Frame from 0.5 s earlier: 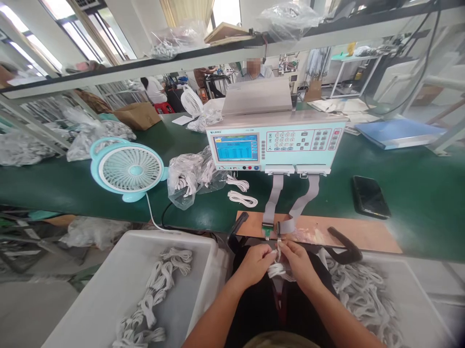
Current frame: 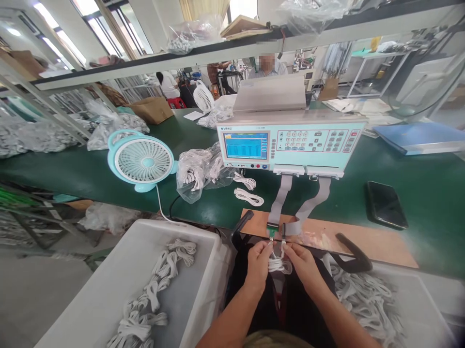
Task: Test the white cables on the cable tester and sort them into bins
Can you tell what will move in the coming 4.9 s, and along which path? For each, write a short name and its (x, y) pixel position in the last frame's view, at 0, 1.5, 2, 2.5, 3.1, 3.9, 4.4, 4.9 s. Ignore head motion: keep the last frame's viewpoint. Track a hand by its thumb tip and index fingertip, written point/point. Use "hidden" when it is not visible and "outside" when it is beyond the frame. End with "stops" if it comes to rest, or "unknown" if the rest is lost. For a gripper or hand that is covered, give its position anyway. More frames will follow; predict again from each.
coiled white cable: hidden hidden (158, 257) (194, 262) (266, 270) (304, 314) (302, 321) (290, 285)
coiled white cable: hidden hidden hidden hidden hidden outside outside (274, 311)
left hand: (273, 244)/(275, 251) (179, 248)/(181, 246) (172, 233)/(170, 234) unknown

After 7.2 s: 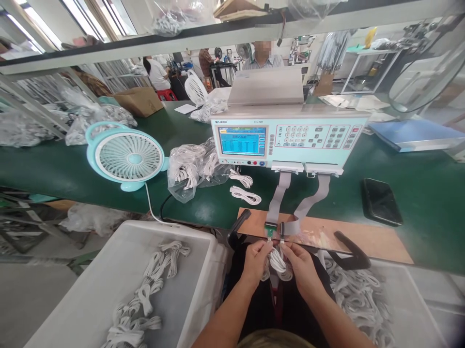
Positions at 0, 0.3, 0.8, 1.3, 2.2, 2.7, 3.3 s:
coiled white cable: (264, 274) (263, 279) hidden hidden (288, 293) (277, 291) (280, 262)
left hand: (272, 242)/(273, 254) (271, 243)/(271, 254) (271, 245)/(271, 255) (275, 244)/(275, 257) (293, 278)/(288, 279) (278, 258)/(274, 264) (273, 252)/(273, 250)
right hand: (281, 244)/(280, 250) (280, 245)/(277, 247) (279, 249)/(278, 247) (280, 252)/(280, 258) (295, 280)/(296, 289) (283, 276)/(280, 283) (282, 247)/(281, 253)

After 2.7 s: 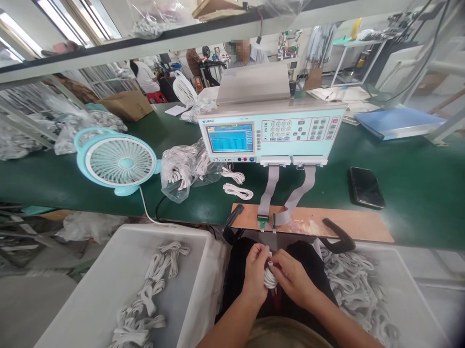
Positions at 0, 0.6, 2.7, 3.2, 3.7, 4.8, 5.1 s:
coiled white cable: (270, 276) (272, 250) hidden hidden (273, 253) hidden hidden
coiled white cable: hidden hidden hidden hidden (205, 284) (293, 298) (279, 275)
coiled white cable: hidden hidden hidden hidden (190, 305) (275, 321) (260, 321)
left hand: (269, 247)/(266, 253) (265, 242)/(266, 240) (164, 299)/(163, 296) (200, 286)/(200, 288) (198, 258)/(201, 251) (286, 264)/(287, 265) (281, 276)/(283, 263)
right hand: (274, 263)/(272, 269) (273, 236)/(273, 242) unknown

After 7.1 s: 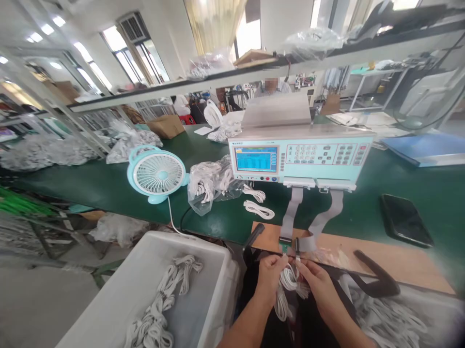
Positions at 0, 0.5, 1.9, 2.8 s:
coiled white cable: (281, 304) (280, 302) (295, 331) (299, 285)
left hand: (287, 256)/(288, 267) (290, 255)/(285, 267) (293, 275)/(295, 294) (290, 267)/(292, 275)
right hand: (296, 261)/(295, 270) (297, 262)/(293, 265) (309, 338)/(300, 335) (298, 266)/(301, 274)

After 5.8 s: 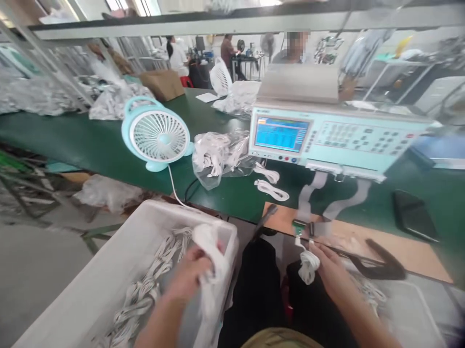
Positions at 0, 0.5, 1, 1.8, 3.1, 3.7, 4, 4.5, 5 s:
coiled white cable: (308, 266) (319, 273) (382, 303) hidden hidden hidden hidden hidden hidden
coiled white cable: (209, 244) (305, 250) (311, 270) (321, 306) (320, 267) (313, 264) (310, 265) (312, 267) (381, 320)
coiled white cable: (209, 293) (297, 294) (301, 307) (308, 329) (284, 281) (297, 287) (292, 288) (297, 287) (313, 308)
left hand: (211, 259)/(216, 246) (308, 259)/(311, 250) unknown
right hand: (311, 244)/(306, 246) (321, 246)/(316, 254) (367, 299)/(367, 301) (329, 309)/(325, 304) (322, 246)/(315, 252) (321, 247)/(315, 254) (319, 247)/(312, 254) (318, 247)/(310, 248) (361, 290)/(368, 305)

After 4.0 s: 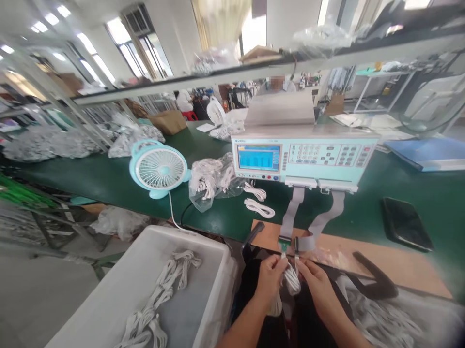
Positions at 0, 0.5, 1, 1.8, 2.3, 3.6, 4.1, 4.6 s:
coiled white cable: (291, 279) (292, 281) (362, 336) hidden hidden hidden hidden hidden
coiled white cable: (275, 304) (278, 303) (293, 325) (298, 287) (298, 283) hidden hidden (283, 279)
bunch of coiled white cables: hidden hidden hidden hidden hidden hidden outside (130, 324)
left hand: (287, 258)/(288, 267) (288, 252)/(285, 266) (291, 267)/(298, 279) (300, 289)/(301, 281) (294, 267)/(292, 273) (208, 272)/(215, 271) outside (120, 310)/(122, 308)
right hand: (296, 260)/(294, 268) (296, 260)/(292, 262) (342, 303)/(352, 320) (307, 280)/(305, 284) (299, 265)/(298, 270) unknown

